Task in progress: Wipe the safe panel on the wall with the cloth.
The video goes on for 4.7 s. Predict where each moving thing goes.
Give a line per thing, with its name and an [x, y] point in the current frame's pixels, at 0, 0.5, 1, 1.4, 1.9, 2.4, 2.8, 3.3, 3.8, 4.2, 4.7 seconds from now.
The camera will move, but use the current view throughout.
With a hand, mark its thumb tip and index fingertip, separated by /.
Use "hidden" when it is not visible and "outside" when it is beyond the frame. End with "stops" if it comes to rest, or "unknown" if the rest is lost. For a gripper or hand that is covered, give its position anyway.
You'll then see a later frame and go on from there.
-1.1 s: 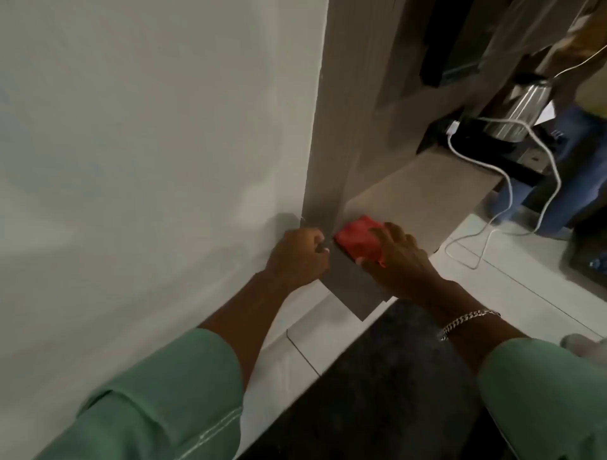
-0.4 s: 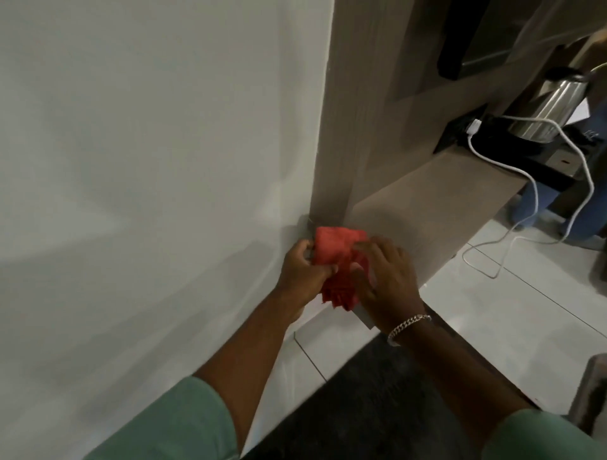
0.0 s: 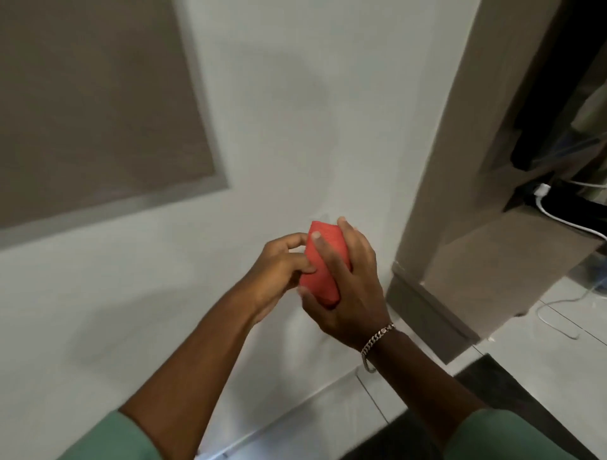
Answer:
red folded cloth: [325, 262] outside outside outside outside outside outside outside outside outside outside
right hand: [295, 285]/[306, 233] outside outside outside outside outside outside outside outside outside outside

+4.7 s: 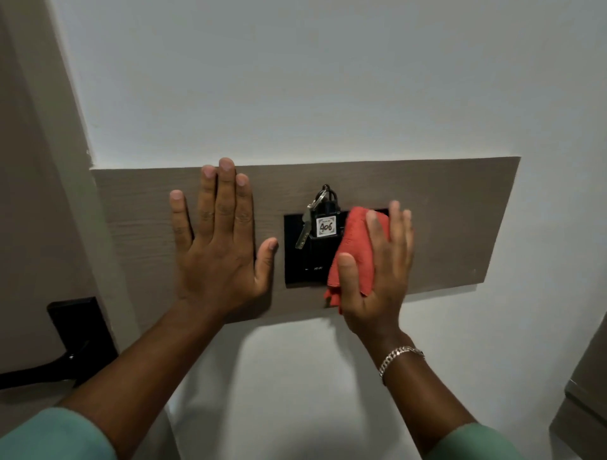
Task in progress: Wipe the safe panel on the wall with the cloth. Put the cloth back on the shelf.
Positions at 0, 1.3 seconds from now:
red folded cloth: [360, 254] [546, 372]
left hand: [271, 233]/[235, 173] [556, 370]/[541, 353]
right hand: [348, 252]/[373, 216] [569, 376]/[554, 366]

